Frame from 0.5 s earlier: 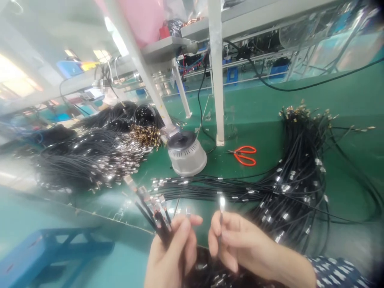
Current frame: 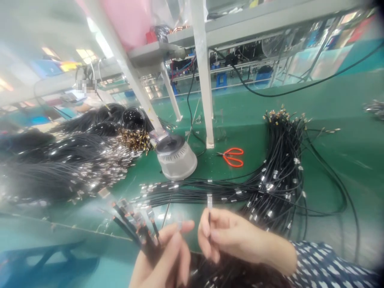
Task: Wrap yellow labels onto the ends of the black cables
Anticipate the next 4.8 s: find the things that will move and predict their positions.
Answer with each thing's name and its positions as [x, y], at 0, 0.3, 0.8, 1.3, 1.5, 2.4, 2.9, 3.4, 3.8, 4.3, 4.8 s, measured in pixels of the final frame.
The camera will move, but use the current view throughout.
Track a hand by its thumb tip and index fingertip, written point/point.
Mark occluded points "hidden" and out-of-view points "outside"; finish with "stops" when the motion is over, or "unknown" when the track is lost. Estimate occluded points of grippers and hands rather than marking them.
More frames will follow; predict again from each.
bundle of black cables: [150, 248] [150, 246] [149, 244] [162, 252] [176, 267] [168, 269] [159, 248] [158, 246] [159, 228] [154, 236] [164, 228]
red-handled scissors: [230, 157] [230, 157] [229, 158] [251, 211] [256, 240] [249, 239] [203, 216] [186, 223] [190, 180] [174, 192] [173, 183]
right hand: [209, 237]/[204, 241] [218, 168]/[213, 166] [230, 160]/[230, 163] [240, 222]/[243, 217] [250, 253]/[267, 237] [247, 254]/[266, 233] [184, 234]/[192, 220] [173, 227]/[180, 224] [172, 190]/[184, 186] [147, 219]/[169, 197] [142, 213]/[164, 186]

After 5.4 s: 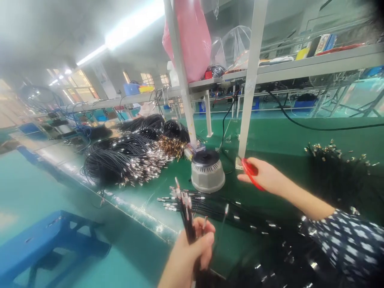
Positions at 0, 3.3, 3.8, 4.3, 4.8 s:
bundle of black cables: [190, 230] hidden hidden [178, 240] [201, 253]
red-handled scissors: [250, 172] [266, 191] stops
yellow label: hidden hidden hidden [226, 219] [239, 225]
right hand: [240, 179]/[246, 177] [185, 156]/[183, 158] [183, 147]/[176, 144] [222, 201]/[222, 245] [219, 246]/outside

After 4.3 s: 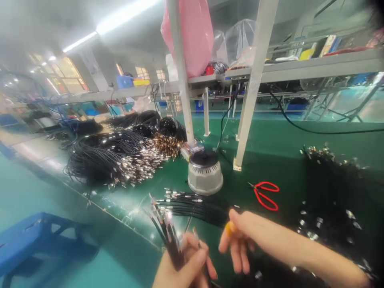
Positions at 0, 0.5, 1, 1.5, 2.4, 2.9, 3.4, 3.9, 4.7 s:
bundle of black cables: [175, 252] [201, 269] [188, 268] [187, 273] [188, 281] [188, 282] [186, 273] [185, 269] [185, 263]
yellow label: hidden hidden [226, 265] [227, 260] [215, 258] [214, 260] [214, 256] [212, 257] [212, 250]
yellow label: [229, 229] [243, 235] [256, 240] [249, 228] [239, 227] [239, 229] [241, 228] [248, 227] [246, 226]
left hand: [210, 248]/[205, 253] [243, 267]/[233, 280] [222, 262]/[219, 269] [219, 264]/[214, 260] [220, 268]/[215, 249] [218, 258]/[217, 252] [221, 264]/[212, 261] [217, 258]/[213, 270] [214, 250]/[215, 276]
right hand: [225, 209]/[224, 258] [224, 263]/outside [226, 267]/[231, 248] [226, 262]/[237, 252] [215, 261]/[232, 249] [218, 260]/[234, 253] [218, 258]/[234, 250] [218, 252]/[237, 244] [216, 250]/[232, 242]

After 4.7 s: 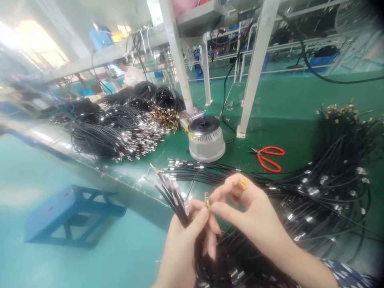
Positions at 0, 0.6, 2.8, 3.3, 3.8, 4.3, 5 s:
bundle of black cables: [182, 216] [181, 218] [183, 209] [186, 212] [184, 211] [180, 207] [184, 210]
yellow label: [208, 205] [206, 205] [195, 274] [202, 281] hidden hidden hidden
yellow label: [244, 183] [232, 179] [222, 216] [215, 202] [210, 191] [206, 182] [233, 182]
left hand: [210, 205]/[211, 224] [209, 205]/[214, 228] [206, 209]/[205, 199] [200, 194]/[203, 199] [186, 182]/[197, 193] [169, 185]/[197, 192] [210, 205]/[207, 212]
right hand: [212, 205]/[228, 198] [205, 202]/[223, 192] [203, 269]/[188, 260] [195, 261]/[190, 271] outside [184, 204]/[193, 196] [219, 210]/[220, 200]

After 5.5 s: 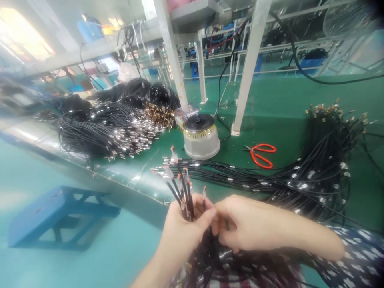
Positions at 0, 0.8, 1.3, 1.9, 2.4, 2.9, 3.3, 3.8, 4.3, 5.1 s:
bundle of black cables: [188, 210] [177, 211] [175, 219] [176, 221] [176, 221] [176, 221] [172, 211] stops
yellow label: [219, 189] [206, 207] [205, 202] [201, 204] [201, 203] [200, 203] [199, 204] [200, 199] [197, 199] [195, 200]
left hand: [216, 209]/[214, 213] [204, 205]/[201, 212] [202, 210]/[193, 200] [202, 212]/[194, 200] [202, 210]/[195, 201] [203, 211]/[196, 201] [196, 198]/[197, 207] [200, 205]/[195, 212] [200, 205]/[193, 212] [197, 204]/[199, 217]
right hand: [231, 236]/[230, 243] [207, 206]/[218, 194] [203, 204]/[217, 191] [202, 203]/[218, 193] [202, 202]/[218, 193] [201, 203]/[215, 194] [201, 204]/[214, 197] [205, 192]/[212, 187] [200, 196]/[212, 187] [198, 198]/[213, 195]

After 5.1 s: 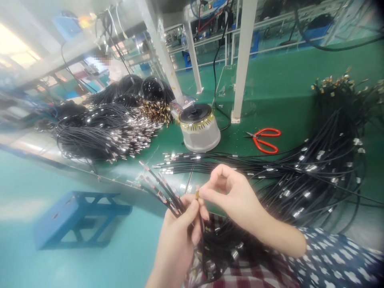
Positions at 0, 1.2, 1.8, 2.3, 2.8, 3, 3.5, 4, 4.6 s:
bundle of black cables: [177, 208] [180, 210] [180, 206] [185, 201] [184, 204] [189, 209] [186, 206] [177, 202] [177, 200]
left hand: [200, 198]/[203, 211] [210, 206]/[206, 217] [210, 199]/[204, 213] [209, 201]/[210, 194] [209, 209]/[211, 200] [218, 221]/[217, 220] [211, 209]/[216, 224] [207, 196]/[205, 204] [205, 196]/[205, 205]
right hand: [200, 192]/[215, 187] [202, 189]/[207, 182] [202, 196]/[206, 188] outside [177, 281]/[175, 285] [193, 188]/[192, 188] [188, 194]/[192, 190] [198, 164]/[203, 166] [211, 107]/[213, 107]

